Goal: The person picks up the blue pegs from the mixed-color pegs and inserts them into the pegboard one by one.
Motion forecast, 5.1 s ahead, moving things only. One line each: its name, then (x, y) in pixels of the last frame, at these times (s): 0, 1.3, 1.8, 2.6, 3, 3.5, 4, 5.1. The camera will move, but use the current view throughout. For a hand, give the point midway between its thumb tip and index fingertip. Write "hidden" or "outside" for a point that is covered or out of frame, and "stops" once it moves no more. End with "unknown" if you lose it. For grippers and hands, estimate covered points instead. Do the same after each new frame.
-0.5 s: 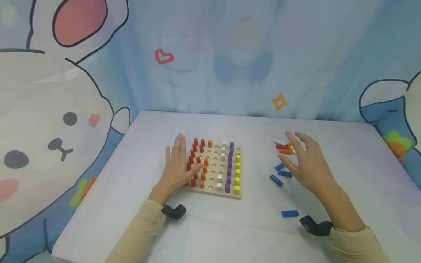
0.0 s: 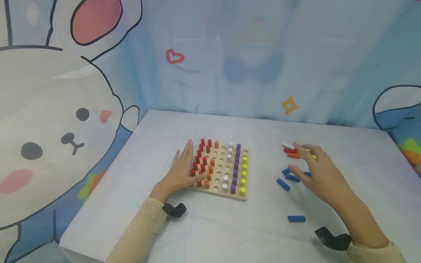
blue peg: (297, 218) (293, 217) (292, 217) (290, 216) (288, 210) (286, 209) (274, 189) (261, 157)
left hand: (211, 157) (211, 170) stops
right hand: (300, 156) (295, 217) (295, 217) (295, 216) (290, 210) (288, 205) (282, 188) (271, 156)

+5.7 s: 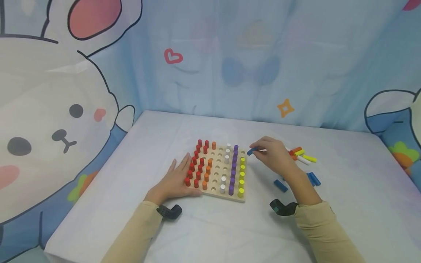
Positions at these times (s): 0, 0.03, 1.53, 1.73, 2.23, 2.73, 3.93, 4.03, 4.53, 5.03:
blue peg: (252, 151) (252, 151) (227, 167) (226, 170) (222, 175) (218, 179) (214, 187) stops
right hand: (262, 151) (261, 151) (238, 168) (237, 170) (233, 175) (229, 179) (225, 186) stops

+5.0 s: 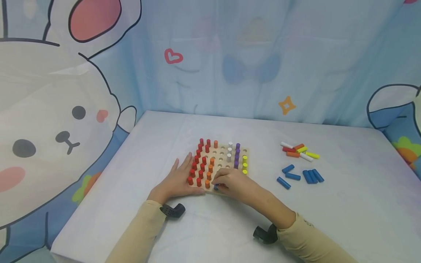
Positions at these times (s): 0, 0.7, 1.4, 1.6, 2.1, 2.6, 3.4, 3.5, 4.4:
right hand: (226, 186) (226, 187) (226, 187) (226, 187) (226, 186) (238, 178) (270, 174) (276, 174) (292, 180)

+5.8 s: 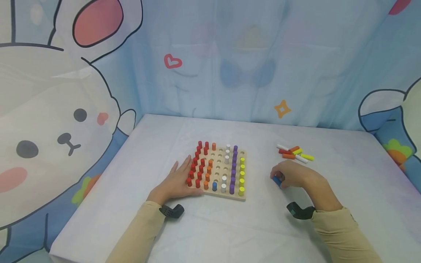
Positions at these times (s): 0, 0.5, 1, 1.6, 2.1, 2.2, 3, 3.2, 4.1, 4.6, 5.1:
blue peg: (277, 180) (274, 179) (270, 178) (264, 177) (263, 176) (262, 176) (257, 174) (256, 174) (256, 176) (251, 172) (250, 168)
right hand: (284, 183) (281, 181) (277, 179) (271, 178) (270, 178) (269, 177) (263, 176) (263, 176) (263, 174) (261, 170) (261, 168)

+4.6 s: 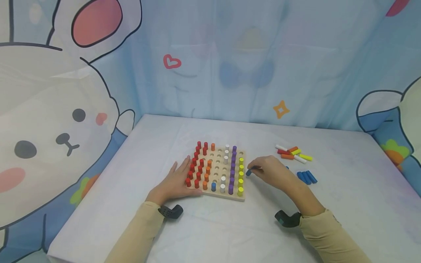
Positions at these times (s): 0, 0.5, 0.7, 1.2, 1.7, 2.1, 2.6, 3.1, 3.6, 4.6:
blue peg: (250, 172) (249, 168) (248, 164) (243, 161) (232, 166) (226, 169) (220, 174) (217, 177) (215, 179) (215, 180)
right hand: (260, 170) (260, 169) (259, 165) (255, 162) (245, 166) (239, 169) (231, 172) (227, 175) (224, 178) (224, 179)

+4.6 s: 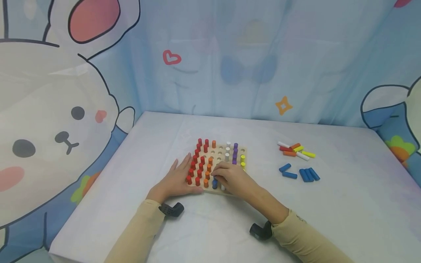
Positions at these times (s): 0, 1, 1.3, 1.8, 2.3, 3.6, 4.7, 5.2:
right hand: (225, 177) (226, 178) (226, 178) (227, 178) (233, 172) (293, 163) (292, 172) (292, 171)

